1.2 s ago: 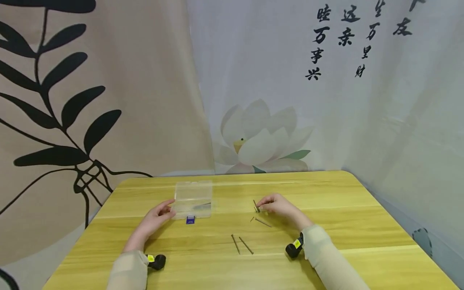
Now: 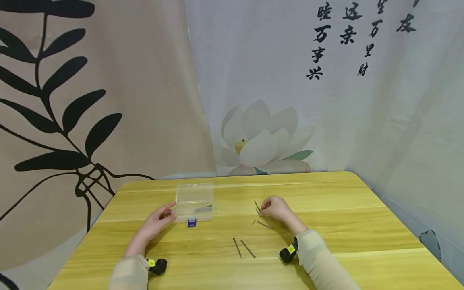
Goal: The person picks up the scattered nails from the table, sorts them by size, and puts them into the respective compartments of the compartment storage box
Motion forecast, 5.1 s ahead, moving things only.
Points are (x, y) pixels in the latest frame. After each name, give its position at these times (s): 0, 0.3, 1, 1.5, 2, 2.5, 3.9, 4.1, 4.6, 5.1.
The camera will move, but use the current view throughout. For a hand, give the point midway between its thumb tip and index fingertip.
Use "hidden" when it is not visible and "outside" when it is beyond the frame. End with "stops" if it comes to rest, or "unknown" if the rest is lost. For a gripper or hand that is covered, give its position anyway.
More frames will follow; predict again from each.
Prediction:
long metal nail: (257, 206) (257, 205) (257, 203) (256, 203) (255, 201) (255, 200) (266, 193) stops
right hand: (257, 211) (256, 209) (256, 208) (255, 210) (255, 207) (254, 205) (264, 199) stops

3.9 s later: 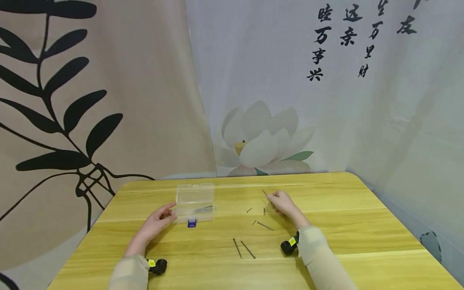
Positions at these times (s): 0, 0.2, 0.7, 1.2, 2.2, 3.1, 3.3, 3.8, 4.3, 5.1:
long metal nail: (266, 194) (266, 197) (266, 196) (264, 195) (261, 188) (255, 190) (250, 188) (231, 189) (210, 194) (196, 201)
right hand: (265, 200) (264, 202) (264, 202) (264, 200) (262, 192) (256, 193) (251, 190) (233, 191) (213, 193) (200, 200)

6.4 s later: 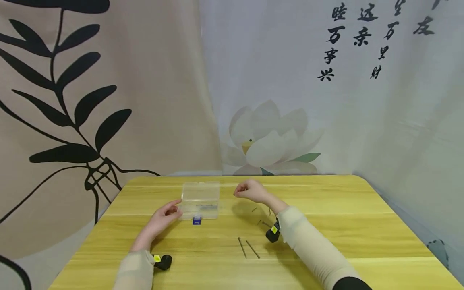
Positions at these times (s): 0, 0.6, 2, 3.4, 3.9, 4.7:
long metal nail: (253, 249) (253, 249) (254, 243) (259, 242) (260, 222) (251, 202)
right hand: (230, 194) (253, 218) (258, 239) (264, 240) (264, 222) (255, 203)

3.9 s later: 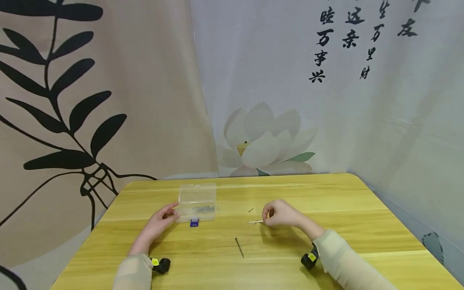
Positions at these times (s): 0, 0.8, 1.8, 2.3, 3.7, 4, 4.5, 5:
long metal nail: (257, 222) (248, 201) (223, 187) (210, 185) (196, 200) (195, 203) (195, 204) hidden
right hand: (260, 221) (251, 202) (227, 187) (215, 187) (200, 198) (199, 202) (198, 204) (198, 200)

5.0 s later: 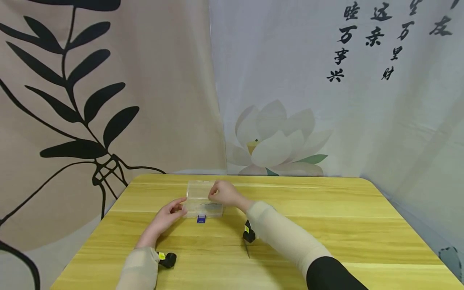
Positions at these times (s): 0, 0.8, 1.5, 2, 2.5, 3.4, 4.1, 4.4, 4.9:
long metal nail: (246, 249) (246, 249) (246, 249) (249, 248) (247, 250) (240, 225) (241, 209) (238, 206) (227, 201)
right hand: (206, 197) (241, 216) (241, 239) (240, 240) (242, 240) (239, 219) (241, 204) (239, 201) (228, 197)

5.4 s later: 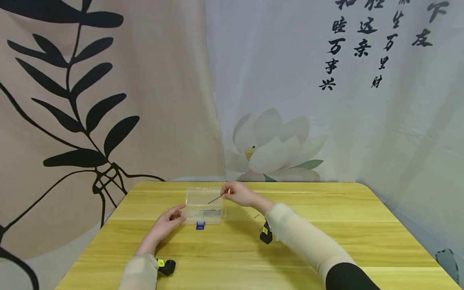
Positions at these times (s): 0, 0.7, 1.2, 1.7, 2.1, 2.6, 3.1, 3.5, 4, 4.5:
long metal nail: (215, 199) (206, 201) (204, 205) (203, 210) hidden hidden hidden hidden hidden hidden
right hand: (217, 196) (209, 199) (205, 203) (204, 206) (211, 201) (238, 201) (260, 224) (263, 230) stops

